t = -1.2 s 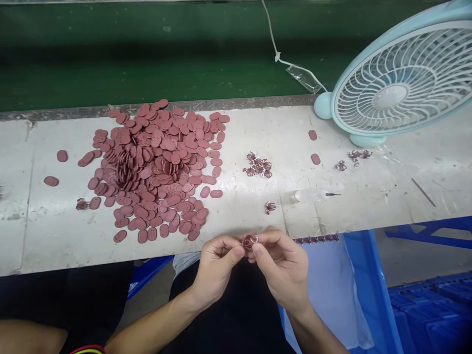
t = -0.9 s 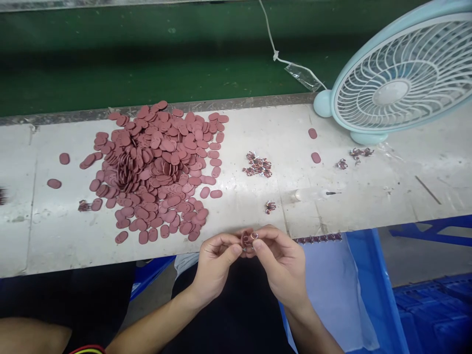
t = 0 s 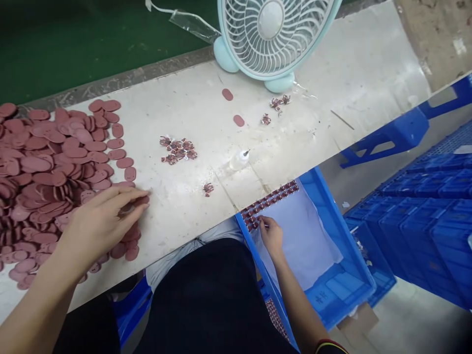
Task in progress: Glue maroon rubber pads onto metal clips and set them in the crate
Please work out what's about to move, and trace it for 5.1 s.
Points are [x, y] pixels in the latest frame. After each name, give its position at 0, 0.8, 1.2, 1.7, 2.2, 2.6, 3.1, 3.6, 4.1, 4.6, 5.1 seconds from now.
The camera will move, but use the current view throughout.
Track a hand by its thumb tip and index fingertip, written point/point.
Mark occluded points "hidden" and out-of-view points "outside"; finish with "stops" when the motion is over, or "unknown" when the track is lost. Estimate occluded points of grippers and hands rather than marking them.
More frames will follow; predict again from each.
clear plastic glue bottle: [237, 161] [237, 161] [237, 161] [240, 164] [240, 224] [229, 255] [227, 259] [222, 264] [247, 192] [245, 163] [245, 163]
small metal clip: [209, 189] [209, 189] [209, 189] [209, 189] [209, 189] [209, 189] [209, 189] [209, 189] [209, 189] [209, 189] [199, 206]
maroon oval rubber pad: hidden [116, 204] [109, 221] [152, 249] [163, 247] [166, 253] [161, 256] [161, 255] [160, 251] [145, 239] [146, 244]
left hand: [144, 203]/[147, 195] [127, 202]/[127, 191] [119, 225]/[110, 206] [145, 251]/[149, 234] [159, 261]/[167, 228] [155, 261]/[171, 239] [149, 263]/[167, 240] [148, 263]/[168, 241] [148, 259]/[163, 239] [135, 244]/[145, 230] [141, 249]/[147, 233]
right hand: [259, 219]/[260, 218] [257, 218]/[259, 217] [267, 215]/[266, 215] [241, 150]/[222, 156] [203, 236]/[201, 218] [171, 279]/[181, 243] [172, 277]/[178, 244] [169, 286]/[174, 250] [238, 190]/[218, 190] [222, 187]/[211, 178] [197, 212]/[192, 208]

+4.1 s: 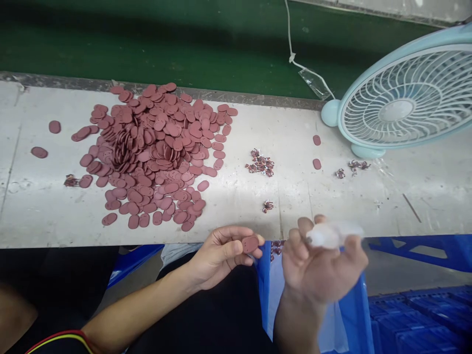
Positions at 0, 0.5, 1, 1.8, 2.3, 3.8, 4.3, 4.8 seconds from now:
clear plastic glue bottle: [333, 234] [313, 202] stops
small metal clip: [267, 206] [267, 206] [267, 219] [250, 238] [252, 236] [287, 258] [286, 254] [286, 252]
maroon oval rubber pad: [250, 244] [226, 225] [229, 229] [244, 239] [247, 238] [288, 258] [286, 254] [286, 252]
left hand: [243, 245]/[251, 235] [220, 225]/[226, 216] [226, 231]/[231, 220] [240, 243]/[239, 243] [241, 242]/[244, 245] [211, 192]/[210, 180] [215, 188]/[211, 185] [221, 193]/[221, 180]
right hand: [344, 232]/[321, 221] [303, 216]/[297, 204] [270, 224]/[267, 219] [249, 242]/[248, 235] [251, 238]/[255, 238] [289, 256]/[288, 257] [285, 251]/[286, 250] [285, 250]/[287, 250]

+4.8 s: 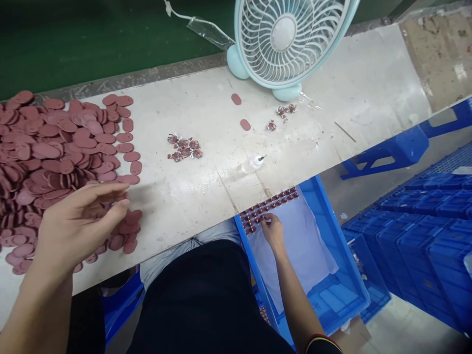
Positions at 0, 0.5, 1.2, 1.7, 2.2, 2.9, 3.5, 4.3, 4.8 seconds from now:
clear plastic glue bottle: [249, 165] [249, 165] [234, 187] [198, 223] [183, 248] [166, 255] [139, 267] [165, 176] [165, 176]
maroon oval rubber pad: [118, 197] [127, 220] [152, 240] [153, 238] [158, 240] [156, 242] [156, 242] [132, 243] [119, 247]
left hand: [130, 201]/[129, 186] [125, 216]/[127, 209] [145, 242]/[151, 228] [152, 250]/[162, 216] [149, 246]/[167, 224] [147, 244]/[165, 225] [146, 245]/[165, 227] [125, 245]/[138, 225] [110, 251]/[123, 233]
right hand: [261, 217]/[264, 216] [261, 219]/[263, 223] [241, 169]/[216, 178] [170, 233]/[178, 211] [155, 250]/[167, 223] [153, 253]/[166, 226] [144, 262]/[160, 232] [232, 170]/[220, 169] [170, 199]/[165, 169]

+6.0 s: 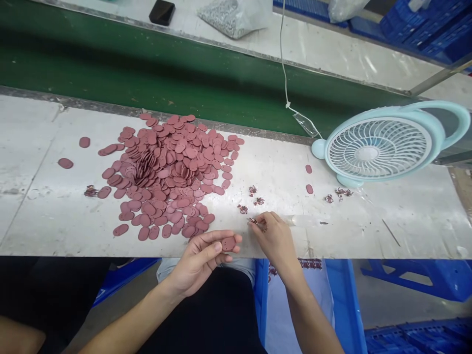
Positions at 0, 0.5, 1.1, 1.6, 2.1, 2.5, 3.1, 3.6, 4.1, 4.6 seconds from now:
maroon oval rubber pad: [228, 243] [238, 248] [244, 248] [245, 248] [245, 248] [246, 247] [276, 255] [308, 291] [274, 282] [272, 281]
small metal clip: [254, 221] [249, 249] [249, 247] [249, 247] [249, 246] [249, 244] [279, 253] [310, 289] [274, 282] [272, 281]
maroon oval rubber pad: hidden hidden hidden hidden hidden hidden hidden [217, 214] [243, 272] [245, 272]
left hand: [223, 243]/[232, 233] [234, 250]/[240, 236] [239, 252]/[240, 240] [240, 254]/[239, 254] [241, 254]/[242, 256] [241, 252]/[243, 256] [215, 231]/[220, 220] [217, 220]/[220, 210] [236, 268]/[249, 264] [239, 270]/[248, 265]
right hand: [254, 222]/[257, 224] [253, 258]/[250, 250] [250, 257]/[246, 248] [250, 255]/[247, 249] [252, 253]/[249, 249] [251, 251]/[248, 246] [282, 257]/[280, 252] [314, 286]/[311, 286] [273, 280]/[275, 280] [271, 279]/[273, 278]

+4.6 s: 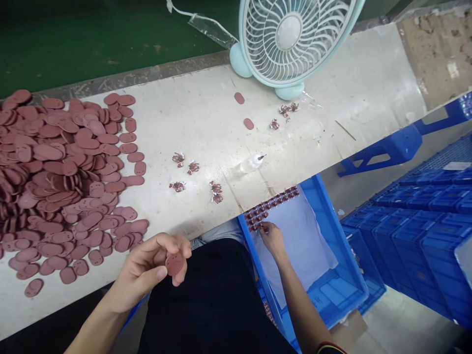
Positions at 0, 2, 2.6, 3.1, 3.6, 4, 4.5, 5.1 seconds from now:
clear plastic glue bottle: [249, 164] hidden [242, 250] [249, 233] [255, 159] stops
maroon oval rubber pad: [175, 264] [181, 247] [182, 246] [178, 244] [157, 232] [152, 232] [156, 235] [165, 246]
small metal clip: [216, 187] [216, 187] [216, 187] [216, 187] [216, 187] [212, 186] [195, 210] [178, 237]
left hand: [167, 265]/[177, 254] [175, 261]/[173, 238] [173, 258]/[175, 236] [170, 256]/[172, 235] [142, 240]/[149, 225] [137, 239]/[143, 224] [143, 242]/[149, 225] [165, 258]/[148, 244]

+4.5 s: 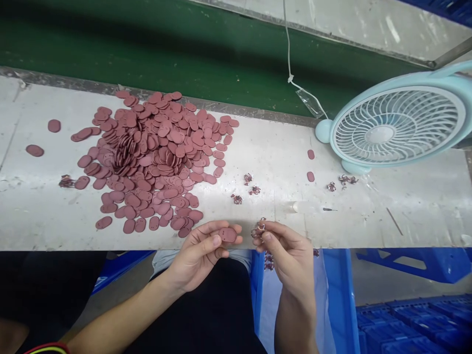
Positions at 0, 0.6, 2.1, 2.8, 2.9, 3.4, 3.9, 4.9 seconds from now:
clear plastic glue bottle: [305, 207] [305, 207] [305, 207] [305, 207] [305, 207] [305, 207] [305, 207] [316, 272]
maroon oval rubber pad: [228, 235] [239, 250] [248, 241] [284, 271] [281, 271] [277, 268] [281, 265] hidden
small metal clip: [259, 229] [246, 247] [255, 241] [285, 271] [281, 271] [277, 269] [281, 265] hidden
maroon oval rubber pad: hidden hidden hidden hidden hidden hidden [201, 207] [248, 249]
left hand: [224, 237]/[229, 225] [238, 260]/[237, 243] [238, 254]/[240, 239] [206, 217]/[208, 207] [205, 216]/[207, 205] [205, 214]/[204, 205] [202, 214]/[208, 204] [245, 260]/[245, 241]
right hand: [264, 234]/[261, 224] [249, 253]/[247, 244] [261, 243]/[259, 239] [286, 269]/[285, 271] [281, 270]/[281, 271] [276, 269]/[279, 268] [292, 268]/[291, 271] [300, 270]/[297, 246]

